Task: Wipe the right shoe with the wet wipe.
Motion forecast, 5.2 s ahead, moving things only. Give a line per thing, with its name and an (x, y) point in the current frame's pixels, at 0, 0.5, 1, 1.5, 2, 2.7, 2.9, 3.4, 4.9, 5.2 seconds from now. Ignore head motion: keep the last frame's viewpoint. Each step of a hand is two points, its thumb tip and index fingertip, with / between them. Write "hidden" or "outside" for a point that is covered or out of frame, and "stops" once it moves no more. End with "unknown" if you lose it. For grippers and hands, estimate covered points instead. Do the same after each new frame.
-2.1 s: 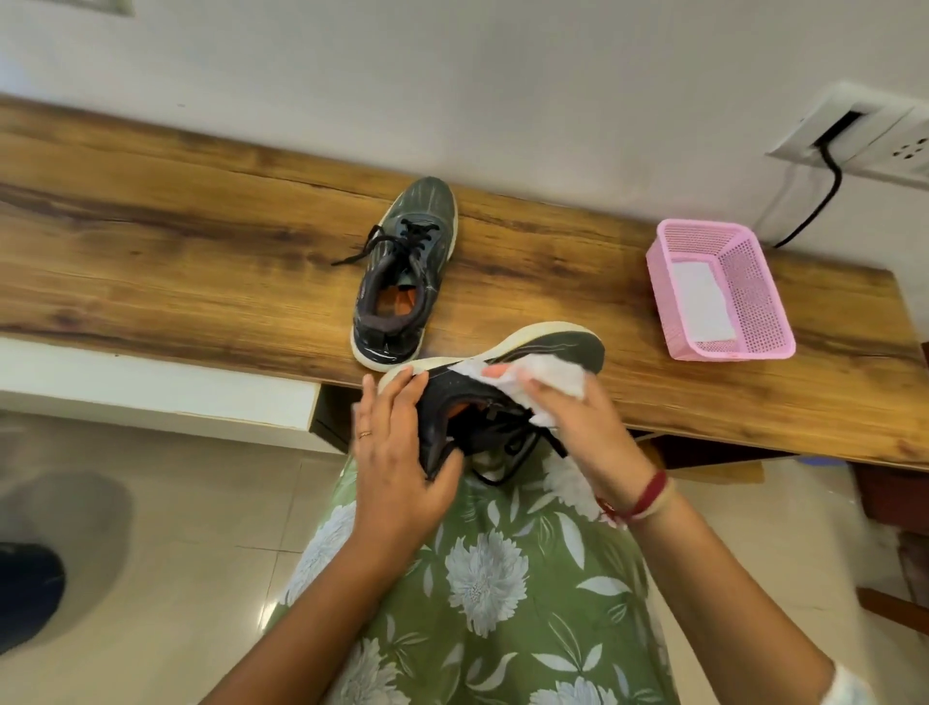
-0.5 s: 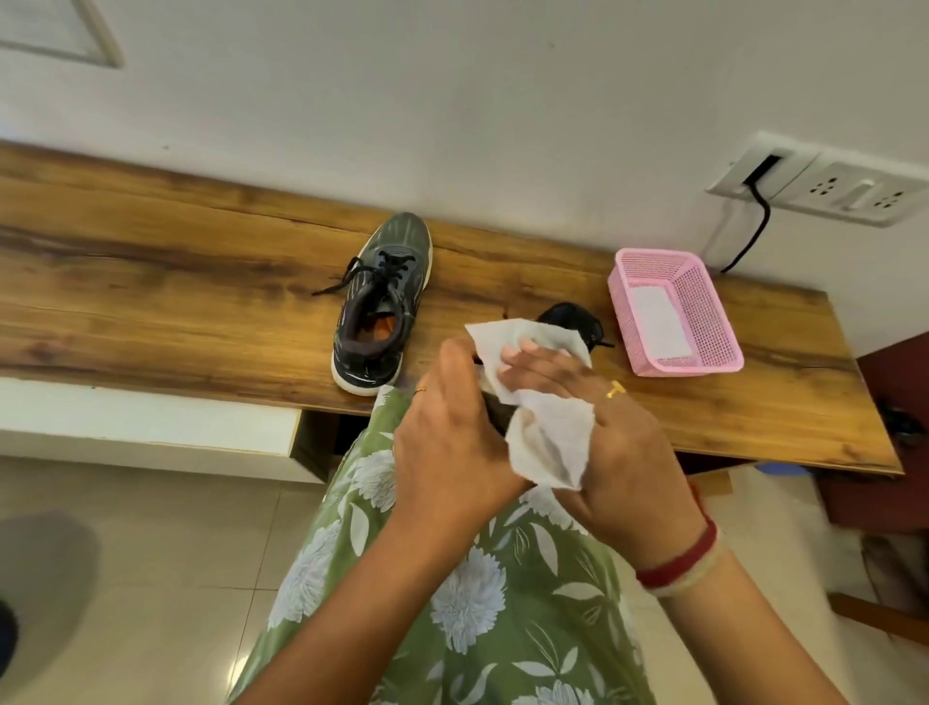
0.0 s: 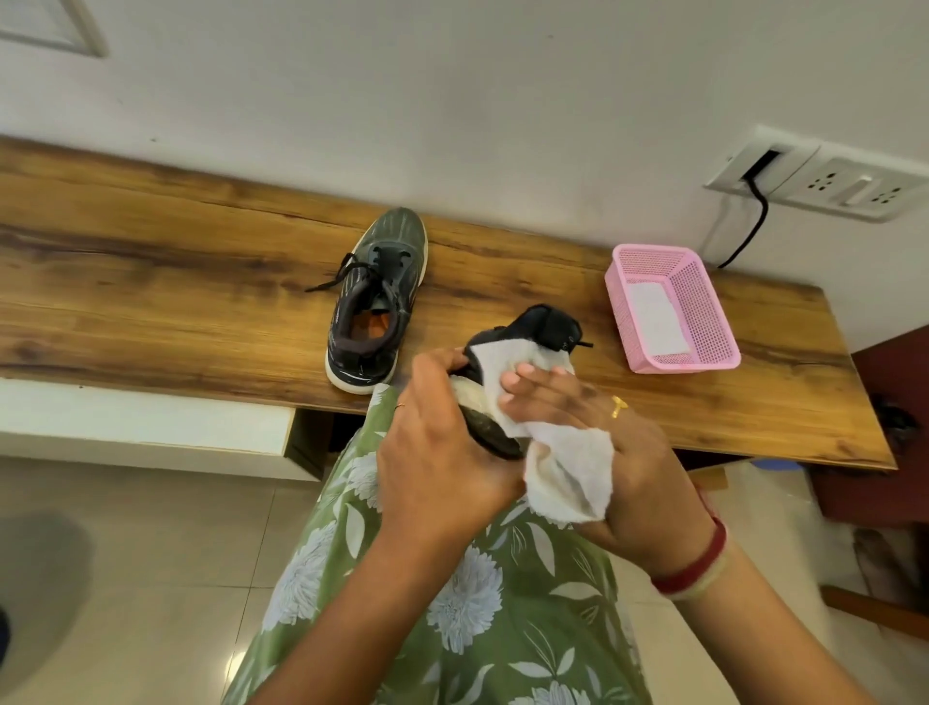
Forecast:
dark gray sneaker with white sole: (511, 363) (489, 368) (491, 380) (480, 397) (517, 359) (541, 339) (541, 340) (543, 357) (487, 393) (479, 405)
white wet wipe: (552, 433) (642, 424) (590, 400) (551, 369) (574, 381) (563, 414) (580, 419) (544, 433) (549, 460) (533, 486)
left hand: (563, 436)/(475, 372) (542, 421)/(440, 350) (557, 445)/(443, 341) (483, 348)/(453, 392) (518, 297)/(496, 370) (529, 302)/(536, 365) (529, 304)/(535, 366) (521, 323)/(513, 389) (511, 383)/(485, 455) (507, 400)/(493, 470)
right hand: (518, 439)/(504, 377) (664, 402)/(658, 378) (608, 381)/(583, 350) (548, 332)/(519, 321) (558, 398)/(551, 349) (548, 401)/(561, 357) (572, 411)/(557, 360) (527, 424)/(535, 366) (541, 451)/(538, 406) (514, 472)/(505, 441)

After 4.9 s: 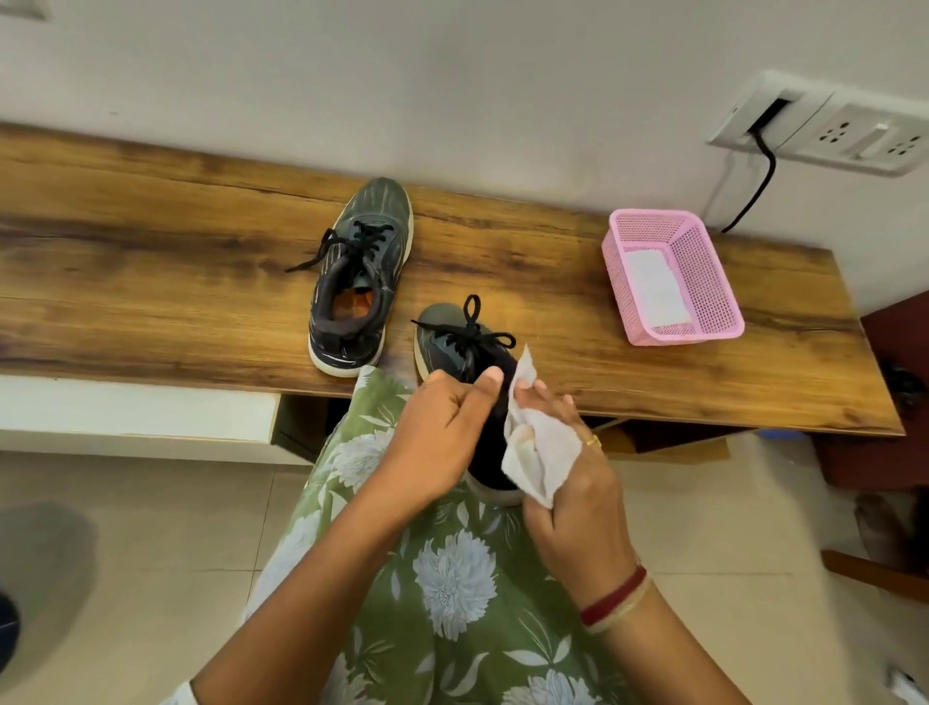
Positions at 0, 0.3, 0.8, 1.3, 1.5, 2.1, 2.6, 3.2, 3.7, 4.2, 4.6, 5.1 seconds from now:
dark gray sneaker with white sole: (472, 371) (464, 384) (480, 402) (501, 386) (481, 366) (488, 375) (484, 384) (468, 373) (473, 397) (466, 394) (468, 354) (482, 352)
white wet wipe: (537, 439) (522, 467) (591, 442) (617, 428) (547, 442) (516, 489) (585, 414) (505, 462) (589, 420) (584, 410) (482, 463) (519, 461)
left hand: (496, 359)/(472, 436) (493, 377)/(480, 450) (508, 451)/(486, 448) (541, 363)/(491, 403) (547, 367)/(513, 401) (509, 358)/(483, 395) (453, 339)/(441, 382) (428, 336)/(418, 384) (418, 378)/(431, 425) (477, 494)/(450, 449) (467, 459)/(483, 436) (485, 435)/(495, 421)
right hand: (529, 431)/(525, 382) (501, 453)/(492, 420) (610, 420)/(586, 401) (607, 410)/(617, 386) (527, 438)/(540, 380) (500, 491)/(512, 427) (549, 409)/(546, 354) (483, 459)/(477, 397) (610, 406)/(590, 384) (611, 393)/(592, 373) (473, 493)/(453, 428) (496, 468)/(479, 406)

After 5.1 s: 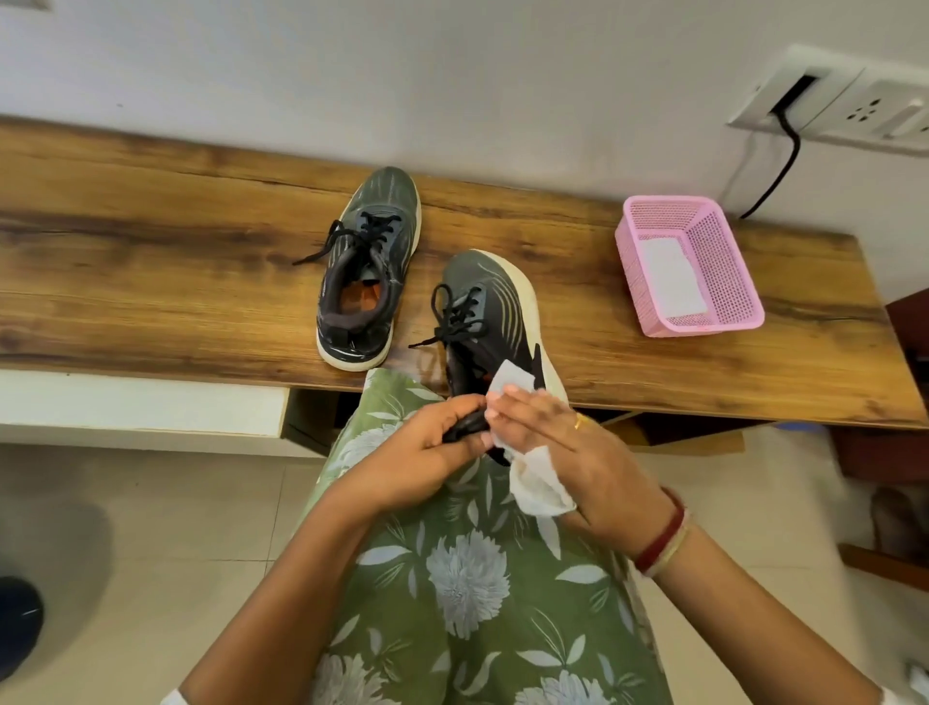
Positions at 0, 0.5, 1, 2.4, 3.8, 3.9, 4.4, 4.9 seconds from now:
white wet wipe: (531, 458) (539, 462) (647, 363) (538, 457) (510, 473) (506, 428) (484, 429) (583, 343)
left hand: (497, 432)/(507, 417) (491, 426)/(515, 403) (489, 392)/(507, 378) (491, 391)/(508, 396) (478, 406)/(498, 414) (478, 405)/(498, 416) (464, 404)/(480, 428) (516, 441)/(496, 395)
right hand: (508, 466)/(490, 402) (514, 466)/(479, 420) (680, 319)/(660, 323) (513, 461)/(492, 432) (500, 473)/(501, 416) (494, 438)/(498, 380) (470, 439)/(475, 380) (591, 318)/(570, 313)

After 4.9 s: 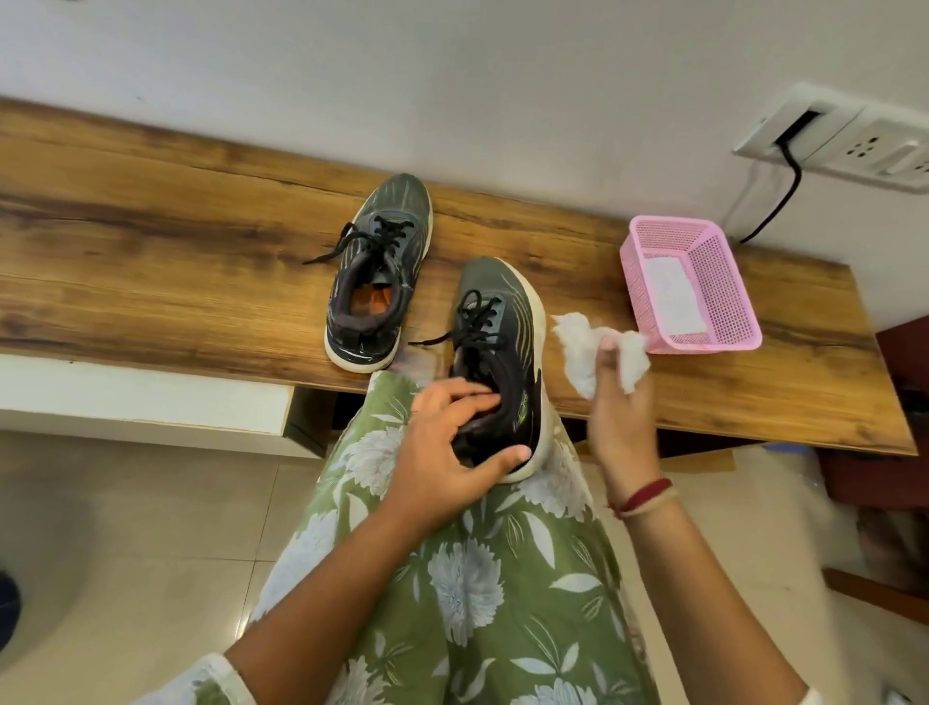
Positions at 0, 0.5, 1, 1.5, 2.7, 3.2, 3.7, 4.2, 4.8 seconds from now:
dark gray sneaker with white sole: (499, 363) (500, 366) (504, 362) (500, 378) (516, 365) (513, 387) (511, 379) (517, 365) (513, 388)
white wet wipe: (592, 356) (543, 412) (526, 435) (536, 336) (513, 419) (571, 374) (528, 383) (535, 404) (649, 336)
left hand: (522, 449)/(503, 403) (512, 436)/(490, 453) (499, 434)/(471, 453) (492, 434)/(444, 445) (481, 434)/(439, 443) (483, 433)/(445, 441) (483, 430)/(437, 433) (485, 433)/(465, 438) (497, 445)/(474, 414)
right hand: (602, 332)/(580, 326) (529, 419)/(514, 399) (509, 446)/(496, 429) (535, 354)/(526, 343) (505, 431)/(483, 395) (576, 358)/(543, 365) (523, 373)/(515, 403) (552, 384)/(530, 390) (671, 318)/(657, 317)

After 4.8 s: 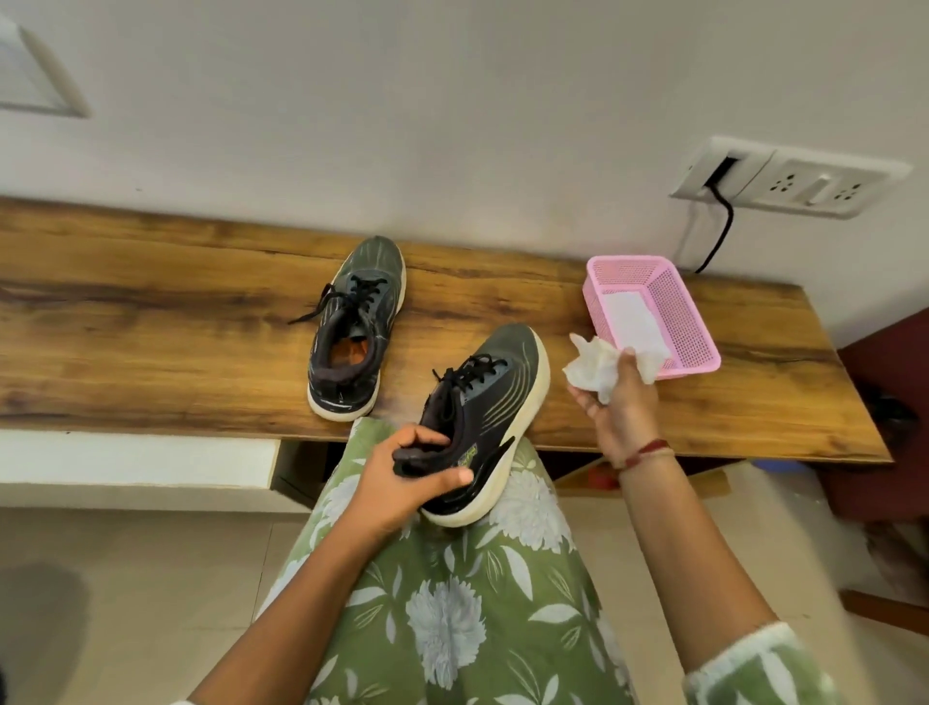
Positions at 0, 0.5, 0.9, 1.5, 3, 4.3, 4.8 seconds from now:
dark gray sneaker with white sole: (482, 422) (483, 407) (485, 412) (486, 417) (485, 414) (473, 399) (480, 383)
white wet wipe: (607, 363) (539, 308) (547, 332) (542, 406) (566, 429) (527, 384) (486, 468)
left hand: (468, 476)/(449, 449) (471, 469)/(454, 454) (472, 470)/(458, 450) (473, 470)/(458, 455) (474, 466)/(456, 454) (456, 433)/(423, 396) (457, 418)/(435, 425)
right hand: (624, 346)/(612, 346) (543, 293)/(533, 308) (541, 331)/(535, 343) (534, 421)/(522, 430) (573, 417)/(556, 422) (523, 408)/(525, 383) (508, 497)/(503, 445)

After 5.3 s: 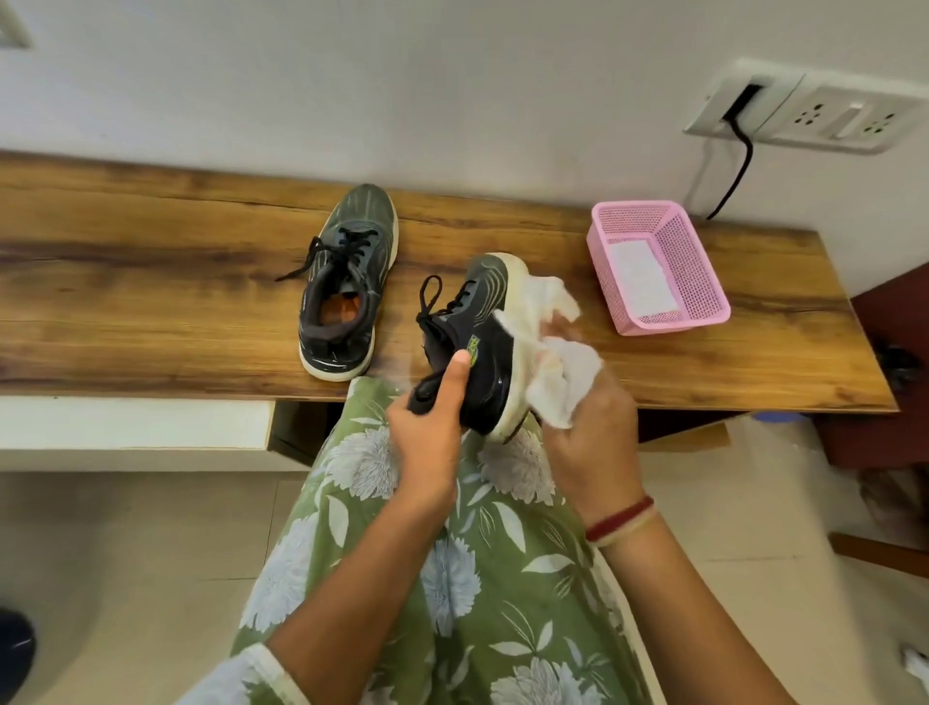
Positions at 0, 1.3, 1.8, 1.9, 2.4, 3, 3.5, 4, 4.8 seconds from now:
dark gray sneaker with white sole: (476, 343) (467, 254) (481, 242) (500, 241) (473, 316) (460, 315) (456, 333) (445, 386) (455, 376)
white wet wipe: (549, 356) (512, 246) (525, 296) (522, 317) (530, 226) (513, 277) (478, 248) (459, 331) (473, 394)
left hand: (475, 351)/(461, 374) (475, 206)/(472, 224) (484, 201)/(479, 243) (496, 188)/(485, 235) (494, 170)/(488, 215) (436, 187)/(435, 224) (467, 260)/(439, 238) (440, 305)/(426, 306) (457, 297)/(439, 291)
right hand: (539, 371)/(539, 342) (513, 268)/(514, 210) (517, 335)/(530, 271) (511, 349)/(520, 291) (526, 267)/(541, 207) (498, 276)/(497, 249) (485, 282)/(482, 218) (467, 357)/(457, 323) (479, 432)/(467, 388)

